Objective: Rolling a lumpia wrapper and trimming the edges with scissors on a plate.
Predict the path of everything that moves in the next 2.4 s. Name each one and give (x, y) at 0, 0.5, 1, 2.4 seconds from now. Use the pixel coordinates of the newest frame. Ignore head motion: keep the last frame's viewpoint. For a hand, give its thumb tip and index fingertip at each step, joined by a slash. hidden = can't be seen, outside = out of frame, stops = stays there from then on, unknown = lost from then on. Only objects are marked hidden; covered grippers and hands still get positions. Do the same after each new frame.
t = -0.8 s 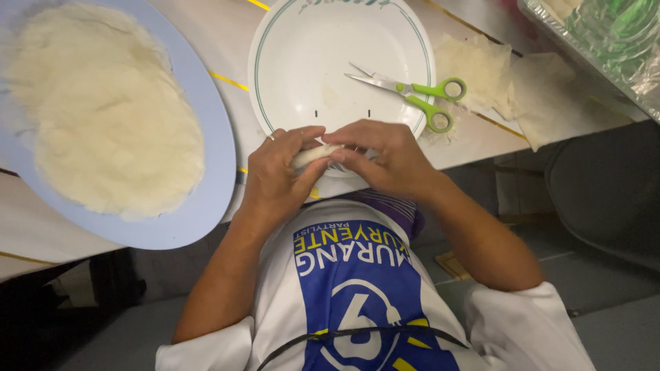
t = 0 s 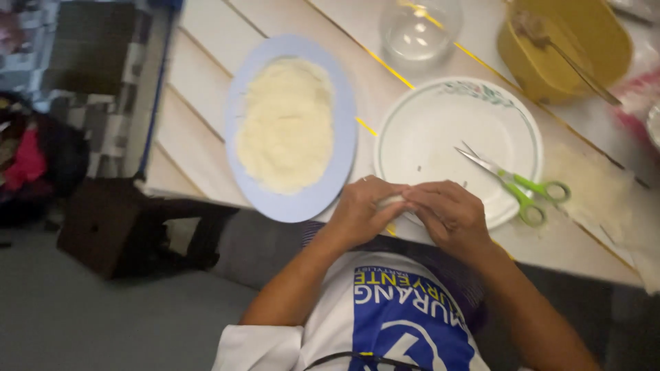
rolled lumpia: (394, 200) (378, 204) (359, 199) (373, 198)
left hand: (408, 205)/(408, 188) (390, 209)/(389, 186) (372, 210)/(367, 189) (386, 203)/(386, 184)
right hand: (407, 202)/(405, 196) (393, 206)/(394, 175) (369, 217)/(382, 178) (384, 203)/(381, 188)

